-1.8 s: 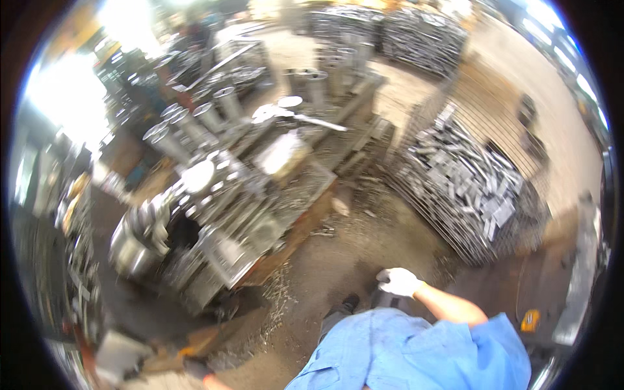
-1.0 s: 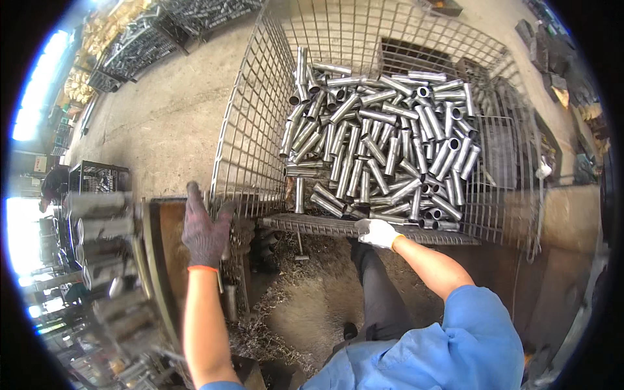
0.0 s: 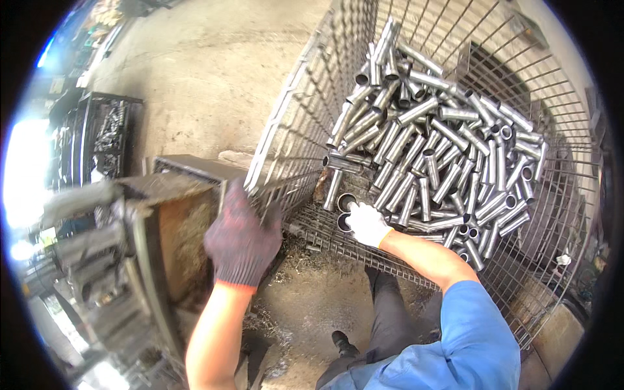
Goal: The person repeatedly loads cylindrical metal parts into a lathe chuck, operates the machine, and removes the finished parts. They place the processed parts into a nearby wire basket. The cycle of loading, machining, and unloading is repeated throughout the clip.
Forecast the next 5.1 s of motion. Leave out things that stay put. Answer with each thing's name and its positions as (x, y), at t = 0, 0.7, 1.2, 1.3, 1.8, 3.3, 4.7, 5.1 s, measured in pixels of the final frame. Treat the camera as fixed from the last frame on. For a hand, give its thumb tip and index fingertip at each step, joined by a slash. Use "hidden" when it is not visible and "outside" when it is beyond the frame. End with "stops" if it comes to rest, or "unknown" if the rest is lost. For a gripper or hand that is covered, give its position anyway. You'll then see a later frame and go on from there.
steel tube with flared end: (346, 203) outside outside outside stops
steel tube with flared end: (346, 222) outside outside stops
steel tube with flared end: hidden hidden outside outside outside (166, 387) outside outside
left hand: (273, 209)/(237, 176) outside outside outside outside outside stops
right hand: (355, 225)/(355, 220) outside outside outside outside (174, 385)/(172, 379) (173, 389)/(173, 380) outside

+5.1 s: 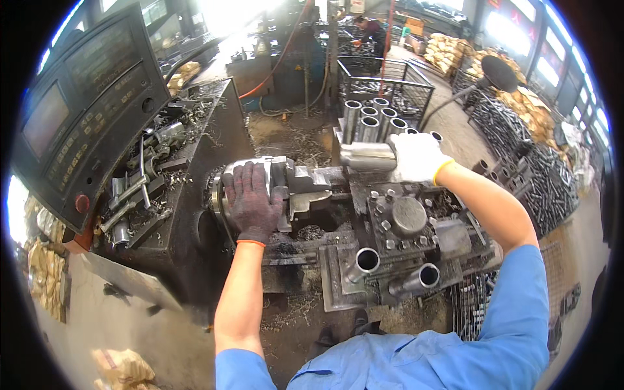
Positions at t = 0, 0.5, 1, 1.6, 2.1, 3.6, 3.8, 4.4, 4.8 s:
steel tube with flared end: (414, 280) (414, 280) (414, 280) (331, 324) (300, 312) (333, 193) (322, 193) (332, 189) (332, 189)
steel tube with flared end: (372, 157) (339, 310) (437, 298) (415, 281) stops
steel half-sleeve clamp: (369, 164) (336, 315) (347, 307) (314, 329) (289, 316) hidden hidden hidden hidden
steel half-sleeve clamp: (369, 150) (344, 304) (347, 290) (345, 295) (331, 292) hidden hidden hidden hidden
left hand: (282, 190)/(262, 167) (327, 299)/(322, 289) (366, 310)/(346, 289) (288, 305)/(314, 294) (257, 294)/(289, 285) (196, 338)/(211, 335) (195, 335)/(208, 337) (128, 204)/(102, 186) (238, 280)/(228, 262)
right hand: (393, 181)/(396, 155) (354, 337)/(356, 314) (417, 323)/(410, 284) (403, 303)/(403, 289) (332, 303)/(334, 291) (347, 205)/(348, 195) (334, 199)/(324, 174) (462, 242)/(465, 220) (448, 278)/(451, 261)

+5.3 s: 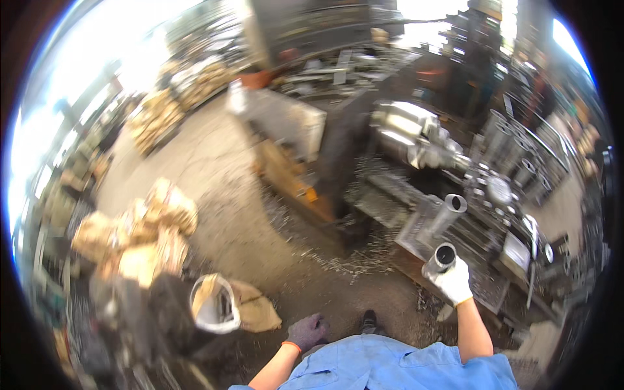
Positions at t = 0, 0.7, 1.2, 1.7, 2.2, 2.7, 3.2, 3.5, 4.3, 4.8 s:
steel tube with flared end: (440, 261) outside outside outside outside outside outside outside outside outside
left hand: (326, 325)/(321, 317) outside outside unknown
right hand: (426, 269)/(434, 260) outside outside outside outside outside unknown

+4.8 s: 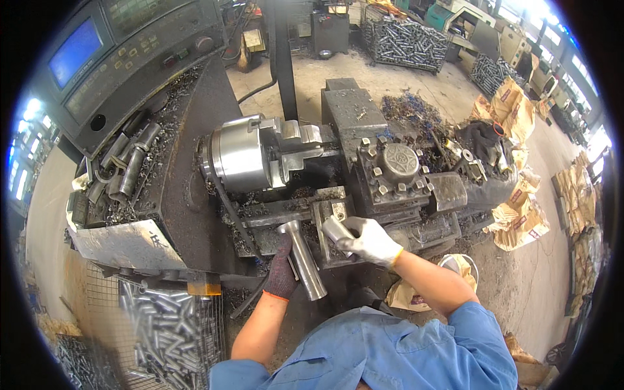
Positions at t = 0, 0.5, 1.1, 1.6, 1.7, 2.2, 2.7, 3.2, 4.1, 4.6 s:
steel tube with flared end: (303, 260) (340, 125) (321, 140) (323, 142) (323, 142) (323, 142) (323, 142) (323, 142) hidden hidden
steel half-sleeve clamp: (294, 265) (340, 140) hidden hidden hidden hidden hidden hidden hidden hidden
steel half-sleeve clamp: (338, 234) (334, 122) hidden hidden hidden hidden hidden hidden hidden hidden
left hand: (282, 233)/(305, 234) (285, 216)/(282, 192) (233, 299)/(242, 297) (206, 307)/(212, 300) (208, 306)/(210, 302) (199, 193)/(171, 174) (201, 109)/(178, 79) (342, 389)/outside outside outside
right hand: (339, 243)/(341, 229) (361, 143)/(346, 115) (338, 162)/(342, 150) (370, 146)/(368, 148) (402, 128)/(402, 122) (428, 137)/(422, 130) (390, 243)/(373, 231) (318, 333)/(305, 331) outside unknown

